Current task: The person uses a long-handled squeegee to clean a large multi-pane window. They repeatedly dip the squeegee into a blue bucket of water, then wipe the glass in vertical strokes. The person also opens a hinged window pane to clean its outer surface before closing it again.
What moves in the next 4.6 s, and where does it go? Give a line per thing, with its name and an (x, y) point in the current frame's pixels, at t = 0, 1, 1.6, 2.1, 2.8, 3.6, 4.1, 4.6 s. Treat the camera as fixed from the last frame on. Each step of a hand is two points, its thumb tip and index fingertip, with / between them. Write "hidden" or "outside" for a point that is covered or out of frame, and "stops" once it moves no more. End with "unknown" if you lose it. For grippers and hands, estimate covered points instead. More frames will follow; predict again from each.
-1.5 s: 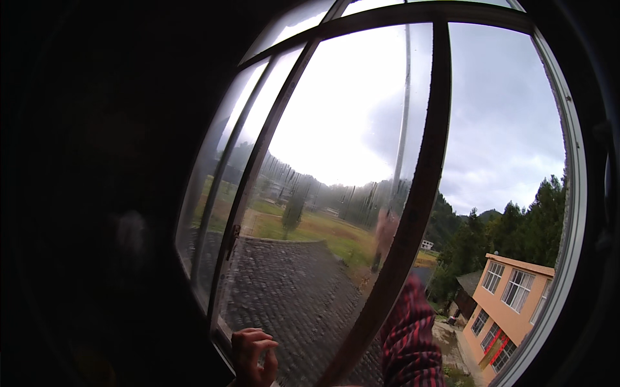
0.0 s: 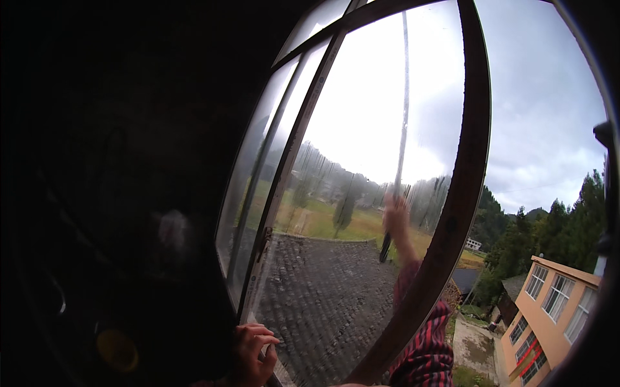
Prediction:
long-handled metal squeegee: (406, 102) (414, 90) (412, 191) (453, 204) (512, 385) outside hidden hidden
left hand: (271, 348)/(275, 344) (263, 356)/(265, 353) (277, 368)/(281, 366) outside unknown
right hand: (384, 201)/(385, 204) (394, 184)/(396, 194) (360, 351)/(359, 360) (413, 354)/(408, 362) unknown

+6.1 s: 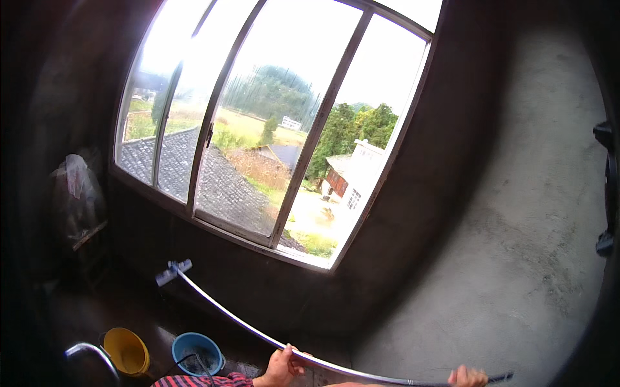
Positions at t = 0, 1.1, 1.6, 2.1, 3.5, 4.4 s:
long-handled metal squeegee: (295, 353) (360, 163) (375, 71) (389, 67) (370, 105) (367, 107)
left hand: (287, 347)/(296, 352) (298, 262)/(299, 256) (221, 295)/(221, 295) (216, 298)/(216, 299) (223, 289)/(220, 284) (221, 293)/(220, 294)
right hand: (449, 374)/(456, 372) (332, 259)/(331, 263) (361, 111)/(353, 118) (373, 96)/(367, 103) (338, 177)/(330, 184) (337, 175)/(330, 182)

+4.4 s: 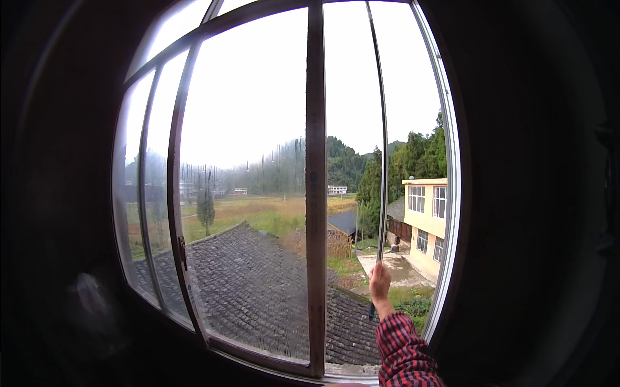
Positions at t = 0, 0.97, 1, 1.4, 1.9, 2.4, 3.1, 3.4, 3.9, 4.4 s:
long-handled metal squeegee: (385, 140) (346, 81) (347, 88) (351, 158) outside (304, 37) (287, 72) (291, 100) (285, 138) (266, 79)
right hand: (379, 263)/(373, 274) (343, 180)/(340, 194) (344, 194)/(341, 206) (350, 301)/(348, 306) (317, 154)/(319, 160) (323, 243)/(323, 249) (297, 178)/(297, 181) (305, 219)/(304, 221) (301, 245)/(300, 246) (268, 137)/(265, 138)

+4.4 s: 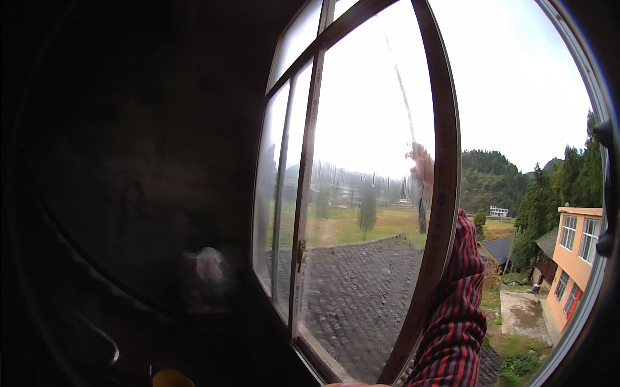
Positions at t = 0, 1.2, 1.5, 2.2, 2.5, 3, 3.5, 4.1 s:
long-handled metal squeegee: (400, 82) (398, 172) (408, 201) (427, 102) (425, 84) (432, 118) (442, 167) (455, 152)
right hand: (411, 148)/(409, 149) (392, 281)/(394, 285) (396, 330)/(398, 333) (439, 191)/(435, 197) (453, 193)/(442, 191) (436, 250)/(431, 247) (417, 341)/(414, 338) (468, 316)/(459, 326)

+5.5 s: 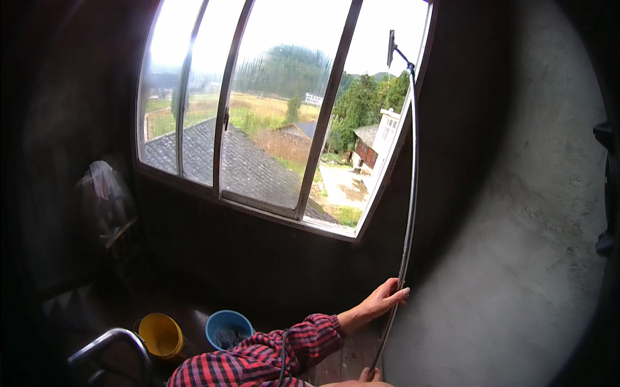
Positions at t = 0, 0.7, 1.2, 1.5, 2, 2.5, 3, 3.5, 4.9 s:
long-handled metal squeegee: (413, 208) (398, 183) (331, 196) (281, 207) (218, 206) (222, 238) (247, 288) (265, 324) (228, 330)
left hand: (409, 288)/(406, 289) (300, 215)/(307, 213) (342, 221)/(353, 226) (297, 250)/(294, 253) (243, 257)/(242, 260) (246, 267)/(248, 268) (279, 300)/(285, 305) (298, 335)/(307, 343) (211, 326)/(212, 331)
right hand: (363, 369)/(365, 369) (370, 343)/(371, 345) (342, 357)/(344, 356) (319, 354)/(322, 353) (305, 250)/(307, 246) (253, 276)/(252, 280) (292, 316)/(293, 328) (295, 336)/(296, 351) (248, 328)/(251, 326)

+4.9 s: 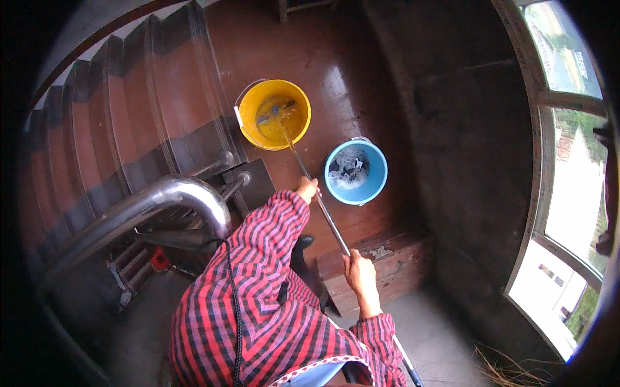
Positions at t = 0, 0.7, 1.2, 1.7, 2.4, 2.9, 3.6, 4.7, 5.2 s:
long-handled metal squeegee: (326, 215) (324, 247) (319, 193) (553, 256) hidden hidden hidden hidden hidden
left hand: (316, 178)/(313, 181) (322, 216)/(319, 218) (325, 184)/(324, 193) (522, 306)/(507, 310) (574, 250)/(576, 248) (451, 110)/(451, 111) (458, 117)/(458, 118) (469, 125)/(467, 127) (462, 125)/(461, 126)
right hand: (345, 257)/(351, 254) (343, 309)/(351, 302) (339, 290)/(345, 291) (398, 284)/(390, 282) (522, 272)/(509, 263) unknown

